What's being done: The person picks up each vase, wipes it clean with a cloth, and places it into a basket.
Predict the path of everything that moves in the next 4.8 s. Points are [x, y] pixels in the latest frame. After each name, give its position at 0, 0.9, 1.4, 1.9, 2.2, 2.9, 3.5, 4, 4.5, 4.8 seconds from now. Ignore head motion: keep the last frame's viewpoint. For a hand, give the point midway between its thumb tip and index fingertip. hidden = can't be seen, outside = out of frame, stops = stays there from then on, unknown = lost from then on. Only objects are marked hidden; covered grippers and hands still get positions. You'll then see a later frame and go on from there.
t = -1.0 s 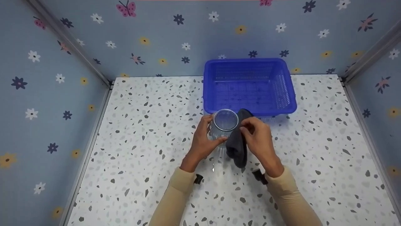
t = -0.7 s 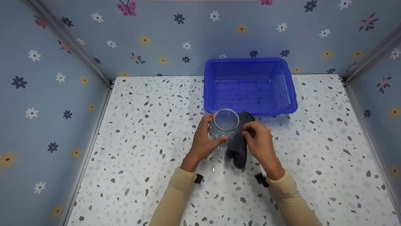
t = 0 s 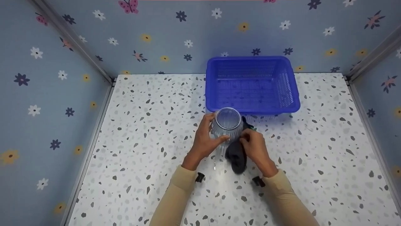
clear ribbed glass vase: [226, 128] [225, 128] [225, 128] [225, 128] [225, 128] [226, 129] [227, 128] [227, 127] [224, 120] [225, 107]
dark grey folded cloth: [237, 151] [240, 138] [241, 137] [240, 137] [244, 141] [256, 158] stops
left hand: [219, 123] [219, 123] [218, 123] [219, 123] [219, 122] [219, 122] [222, 124] [221, 123] [221, 117] [221, 104]
right hand: [236, 134] [238, 122] [241, 114] [237, 118] [249, 124] [266, 144] [271, 121] [269, 109] stops

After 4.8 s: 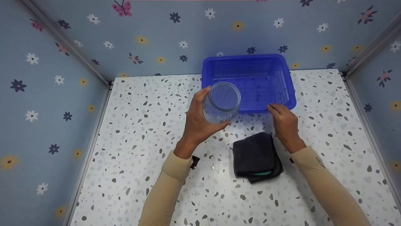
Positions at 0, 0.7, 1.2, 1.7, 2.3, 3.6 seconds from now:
clear ribbed glass vase: [221, 107] [232, 85] [239, 85] [240, 90] [239, 93] [239, 96]
left hand: [216, 104] [228, 82] [236, 82] [240, 85] [244, 89] [230, 96]

